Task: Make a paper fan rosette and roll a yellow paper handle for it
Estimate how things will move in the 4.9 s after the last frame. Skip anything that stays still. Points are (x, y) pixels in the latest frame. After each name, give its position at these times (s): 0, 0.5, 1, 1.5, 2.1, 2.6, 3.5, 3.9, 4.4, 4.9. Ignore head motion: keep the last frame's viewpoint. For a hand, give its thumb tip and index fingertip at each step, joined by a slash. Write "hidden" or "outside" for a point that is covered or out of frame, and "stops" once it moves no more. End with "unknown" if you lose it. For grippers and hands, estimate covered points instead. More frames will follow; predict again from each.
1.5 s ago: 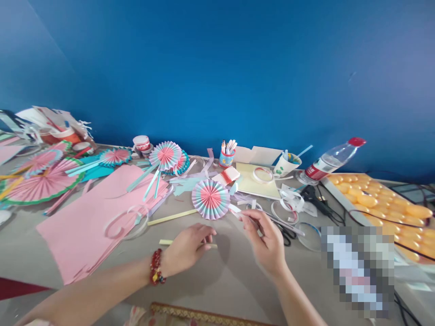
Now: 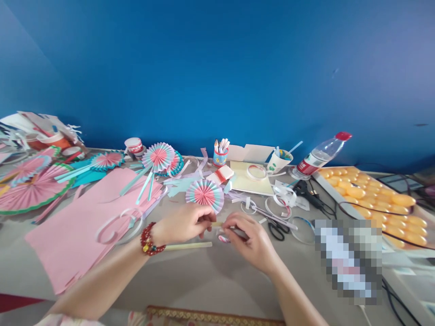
small white tape roll: (224, 236) (226, 231) (221, 229) (224, 231) (245, 247) (241, 256) (240, 254) (239, 251) (234, 243) (230, 239)
left hand: (210, 222)/(214, 226) (212, 223)/(216, 227) (213, 216)/(214, 222) (214, 217)/(213, 221) (211, 225)/(220, 217) (213, 226)/(219, 228) (209, 231)/(219, 235) (214, 233)/(216, 235) (221, 231)/(220, 233) (218, 230)/(217, 236)
right hand: (228, 229)/(225, 232) (232, 226)/(225, 227) (225, 227)/(220, 218) (227, 223)/(227, 227) (236, 228)/(240, 235) (227, 237)/(232, 242) (226, 235)/(231, 241) (227, 235)/(230, 240) (230, 232)/(229, 237) (229, 232)/(227, 238)

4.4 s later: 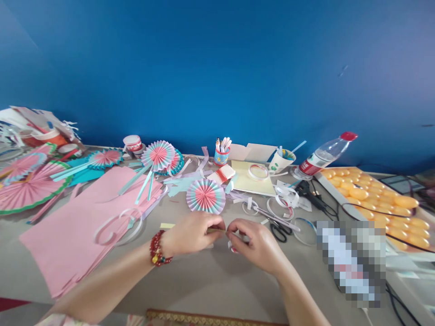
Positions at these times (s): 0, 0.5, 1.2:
left hand: (223, 234)/(222, 235) (219, 232)/(219, 239) (226, 216)/(220, 225)

